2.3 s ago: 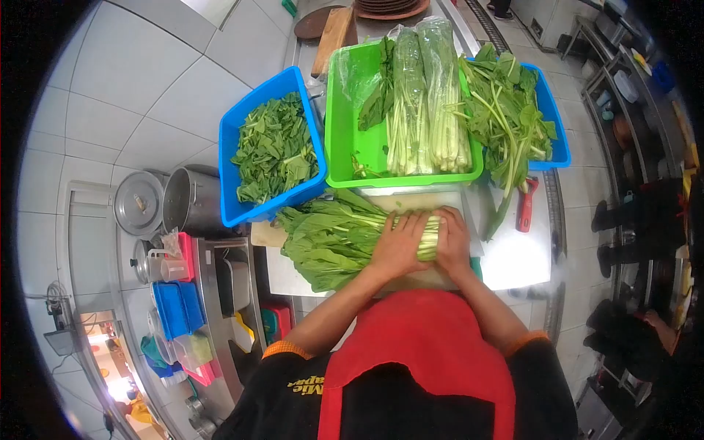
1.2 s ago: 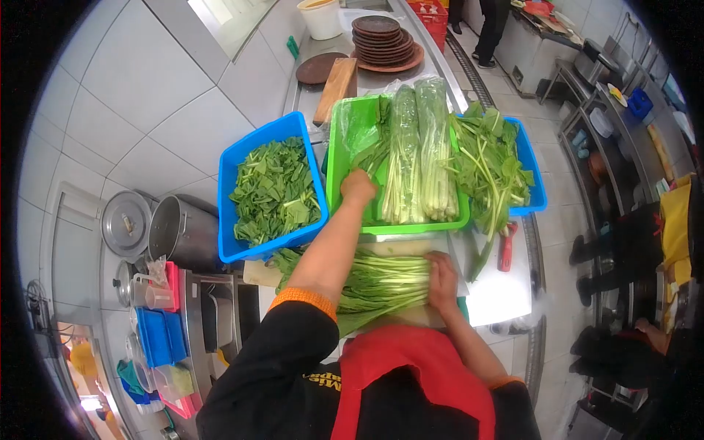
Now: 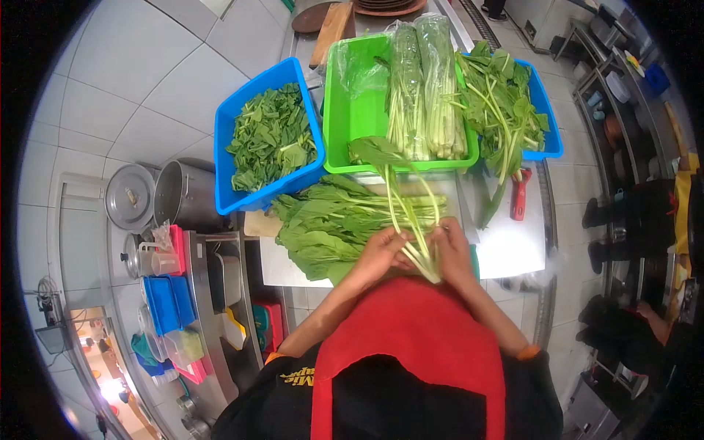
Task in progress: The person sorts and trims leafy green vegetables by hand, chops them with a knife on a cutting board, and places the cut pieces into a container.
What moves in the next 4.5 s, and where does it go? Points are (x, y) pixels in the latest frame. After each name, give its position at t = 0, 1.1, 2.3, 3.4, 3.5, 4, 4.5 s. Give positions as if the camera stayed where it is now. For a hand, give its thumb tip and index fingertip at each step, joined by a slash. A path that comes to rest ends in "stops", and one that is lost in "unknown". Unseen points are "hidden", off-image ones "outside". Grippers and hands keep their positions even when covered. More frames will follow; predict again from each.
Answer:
single leafy green plant with pale stalks: (403, 214) (409, 209) (402, 206) (430, 212) (429, 211) (432, 213) (441, 217)
left hand: (404, 229)/(413, 234) (402, 238)/(410, 236) (407, 229)/(392, 233) (426, 250)/(431, 241) (420, 246)/(423, 246) (417, 243)/(419, 247) (417, 246)/(424, 241)
right hand: (436, 224)/(434, 226) (405, 226)/(405, 212) (431, 212)/(432, 182) (434, 206)/(432, 196) (430, 212)/(428, 199) (450, 196)/(451, 170) (482, 156)/(475, 143)

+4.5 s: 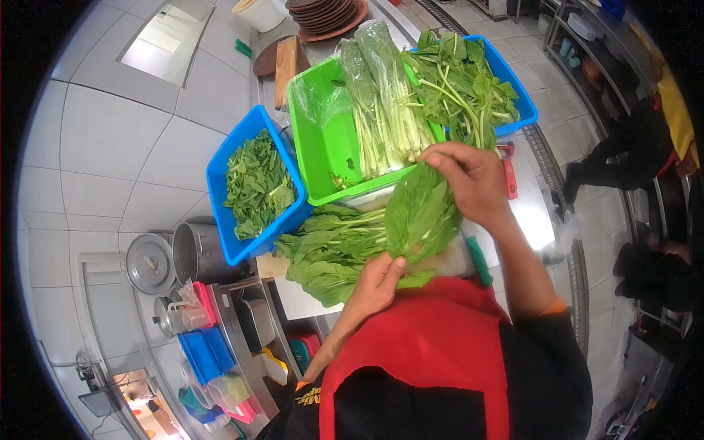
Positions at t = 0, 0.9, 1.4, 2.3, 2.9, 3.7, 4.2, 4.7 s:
single leafy green plant with pale stalks: (416, 223) (352, 237) (364, 237) (339, 208) (337, 219) (327, 229) (330, 225) (336, 224)
left hand: (403, 255)/(413, 249) (328, 240)/(350, 231) (348, 243)/(369, 236) (301, 218)/(302, 189) (368, 220)/(368, 201) (364, 222)/(363, 211) (348, 235)/(347, 237) (350, 228)/(368, 232)
right hand: (432, 153)/(423, 143) (415, 209)/(408, 203) (435, 164)/(426, 171) (389, 243)/(380, 239) (401, 227)/(401, 219) (400, 189)/(397, 167) (386, 215)/(378, 229) (383, 237)/(383, 236)

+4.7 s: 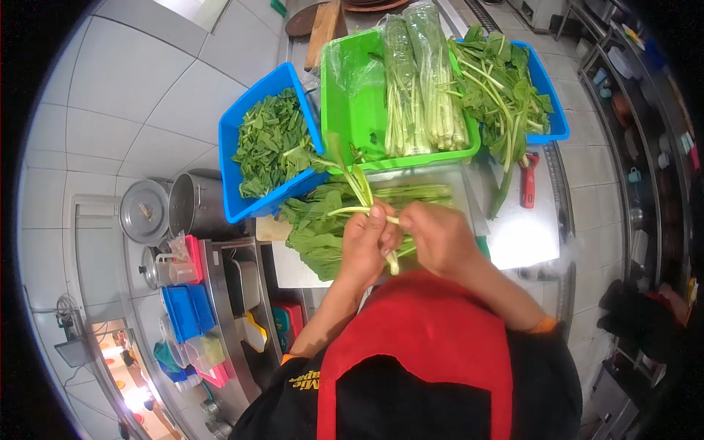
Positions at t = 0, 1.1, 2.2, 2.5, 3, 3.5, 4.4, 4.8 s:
large bunch of leafy greens: (337, 224) (337, 224) (366, 215) (359, 220) (358, 217) (357, 219) (355, 218) (362, 222)
single leafy green plant with pale stalks: (361, 196) (341, 203) (373, 201) hidden hidden hidden hidden hidden
left hand: (376, 203)/(392, 210) (343, 194)/(353, 197) (314, 209)/(292, 199) (411, 198)/(413, 181) (417, 200)/(420, 186) (422, 195)/(421, 189) (420, 196)/(418, 193) (435, 208)/(432, 176)
right hand: (408, 219)/(408, 217) (394, 227)/(396, 218) (444, 193)/(442, 188) (449, 190)/(447, 185) (451, 193)/(445, 187) (452, 195)/(447, 189) (448, 199)/(446, 193) (451, 194)/(449, 189)

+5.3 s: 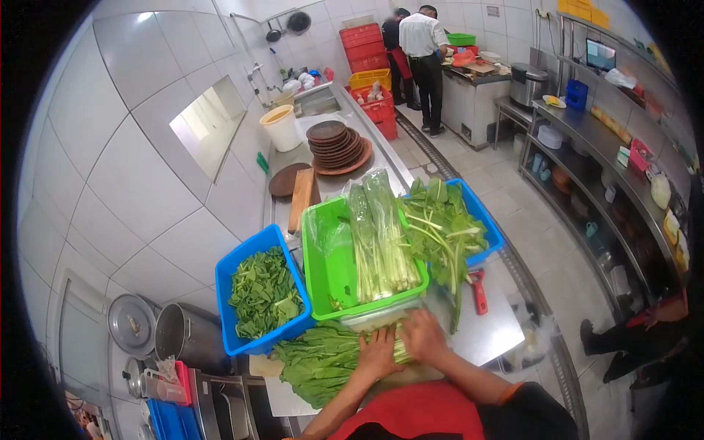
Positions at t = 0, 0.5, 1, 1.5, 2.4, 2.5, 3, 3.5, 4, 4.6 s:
large bunch of leafy greens: (343, 359) (338, 356) (338, 358) (331, 357) (322, 357) (322, 359) (337, 361) (337, 362) (343, 357) (343, 357)
green-handled knife: (435, 350) (435, 350) (435, 350) (435, 350) (435, 350) (435, 350) (435, 350) (435, 350) (435, 341) (424, 362)
left hand: (403, 364)/(392, 322) (400, 362)/(389, 325) (397, 364)/(387, 330) (378, 370)/(371, 332) (362, 371)/(360, 334) (361, 372)/(360, 335) (399, 366)/(390, 323) stops
right hand: (400, 330)/(402, 319) (390, 335)/(397, 321) (390, 338)/(395, 322) (393, 334)/(394, 322) (393, 336)/(393, 322) (393, 336)/(394, 322) (396, 335)/(396, 323) (398, 336)/(397, 322) (446, 363)/(448, 339) (438, 374)/(442, 363)

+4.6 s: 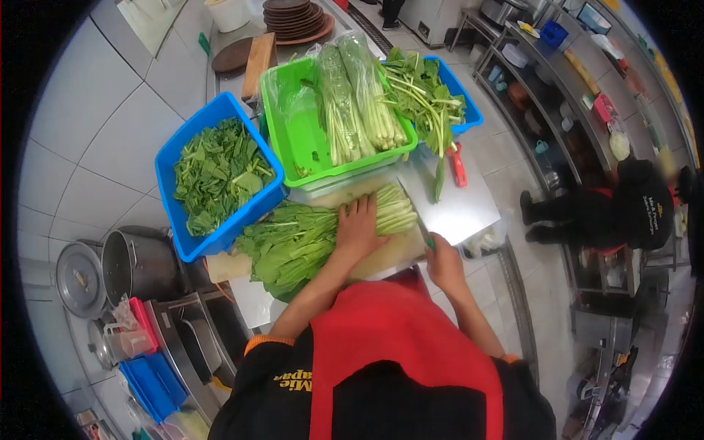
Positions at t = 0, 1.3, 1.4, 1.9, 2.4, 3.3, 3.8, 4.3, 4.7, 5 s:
green-handled knife: (422, 229) (412, 232) (412, 235) (410, 232) (411, 231) (409, 221) (401, 219) (400, 222) (405, 230) (396, 214)
right hand: (430, 246)/(432, 234) (421, 258)/(427, 253) (420, 259)/(427, 257) (421, 260)/(428, 259) (423, 261)/(435, 255) (414, 247)/(421, 239) (413, 240)/(420, 239) (408, 243)/(418, 241) (416, 253)/(424, 251) (407, 239)/(413, 233)

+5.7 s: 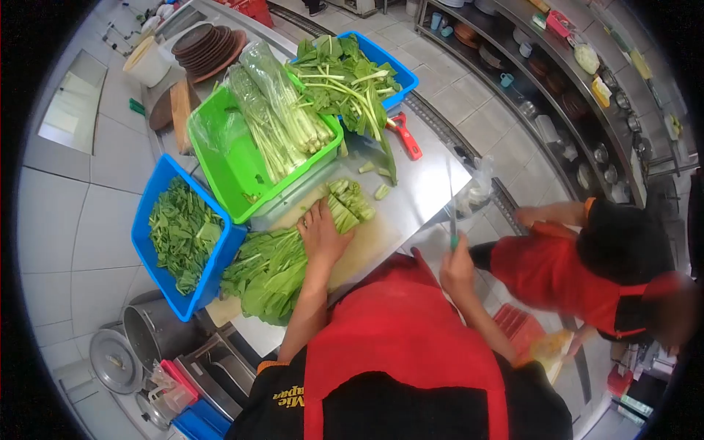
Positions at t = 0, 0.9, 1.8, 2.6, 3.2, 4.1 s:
green-handled knife: (452, 211) (424, 177) stops
pile of cut stem ends: (354, 198) (348, 181) (372, 181) (362, 181) (358, 175) (357, 175)
right hand: (447, 248)/(460, 227) (362, 219)/(322, 185) (361, 223)/(350, 202) (355, 202)/(348, 187) (351, 187)/(347, 180) (350, 187)/(347, 179)

